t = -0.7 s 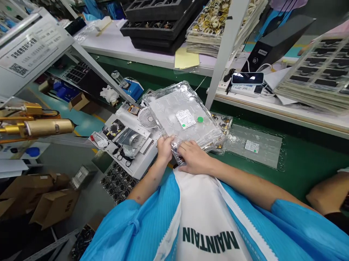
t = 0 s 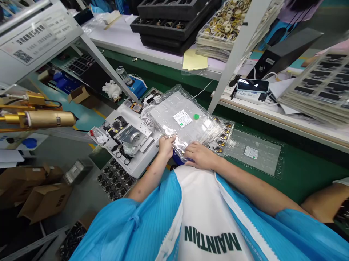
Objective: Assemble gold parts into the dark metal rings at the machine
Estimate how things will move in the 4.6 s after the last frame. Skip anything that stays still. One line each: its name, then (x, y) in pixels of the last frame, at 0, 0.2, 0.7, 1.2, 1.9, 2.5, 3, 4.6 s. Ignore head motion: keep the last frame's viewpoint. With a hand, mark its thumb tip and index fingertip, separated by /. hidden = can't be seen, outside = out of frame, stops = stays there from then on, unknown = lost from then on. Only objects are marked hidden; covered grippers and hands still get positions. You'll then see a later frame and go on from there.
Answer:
clear tray of gold parts: (184, 123) (180, 127) (179, 128) (178, 129) (177, 130) (187, 128) (188, 127) (174, 117)
clear tray lid with green sticker: (184, 120) (181, 123) (180, 125) (178, 127) (178, 128) (187, 125) (188, 124) (175, 115)
white foam sheet: (183, 121) (179, 125) (178, 127) (177, 129) (177, 130) (186, 126) (187, 125) (174, 117)
strip of clear plastic wrap: (181, 149) (188, 149) (199, 155) (203, 158) (208, 160) (188, 157) (185, 152) (207, 139)
left hand: (177, 134)/(173, 135) (172, 136)/(168, 135) (169, 142)/(166, 141) (168, 146)/(164, 144) (166, 146)/(163, 145) (178, 140)/(174, 139) (182, 139)/(179, 138) (175, 140)/(170, 139)
right hand: (184, 162)/(186, 157) (197, 155)/(196, 146) (207, 161)/(209, 151) (205, 159)/(212, 160) (210, 159)/(218, 166) (193, 169)/(194, 155) (186, 168)/(188, 162) (212, 136)/(211, 136)

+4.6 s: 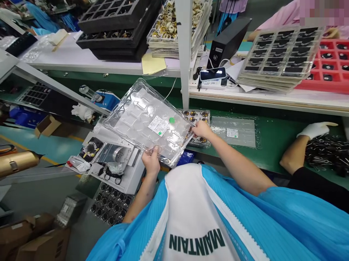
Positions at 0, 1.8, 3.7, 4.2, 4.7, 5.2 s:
clear tray of gold parts: (150, 123) (174, 129) (182, 127) (183, 127) (181, 127) (180, 124)
clear tray lid with green sticker: (151, 122) (174, 125) (182, 123) (184, 124) (191, 122) (261, 136)
white foam sheet: (150, 123) (173, 126) (181, 124) stops
strip of clear plastic wrap: (189, 135) (281, 159) hidden hidden (224, 151) (272, 176)
left hand: (157, 146)/(154, 146) (173, 137)/(171, 137) (167, 137)/(162, 139) (162, 136)/(154, 133) (168, 142)/(159, 139) (192, 147)/(187, 143)
right hand: (193, 131)/(192, 131) (329, 119)/(283, 126) (203, 138)/(205, 141) (205, 139)/(208, 141) (220, 137)/(223, 138) (281, 158)/(283, 159)

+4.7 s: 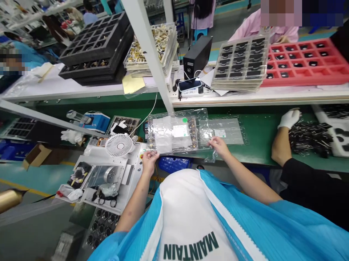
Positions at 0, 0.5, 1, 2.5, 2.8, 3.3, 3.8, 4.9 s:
clear tray lid with green sticker: (178, 131) (244, 134) (229, 132) (224, 131) stops
white foam sheet: (172, 133) (172, 133) (172, 133) hidden (226, 131) (223, 132) (227, 132) (227, 132)
strip of clear plastic wrap: (214, 154) (264, 171) (256, 158) hidden (252, 156) (251, 156) (237, 158) (187, 203)
left hand: (160, 153)/(151, 152) (183, 154)/(178, 152) (199, 140)/(198, 133) (178, 173)/(175, 175) (178, 174)/(174, 176) (179, 179)/(176, 181) (204, 164)/(199, 155) (183, 202)/(181, 204)
right hand: (208, 141)/(211, 141) (268, 151)/(270, 152) (250, 139)/(251, 140) unknown

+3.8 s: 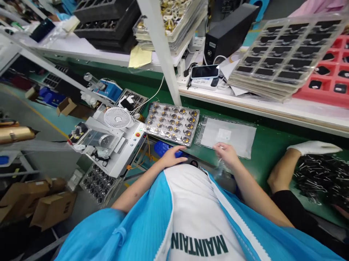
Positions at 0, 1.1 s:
strip of clear plastic wrap: (221, 168) (160, 187)
left hand: (187, 161)/(186, 151) (157, 185)/(156, 186)
right hand: (212, 146)/(216, 150) (155, 189)/(160, 185)

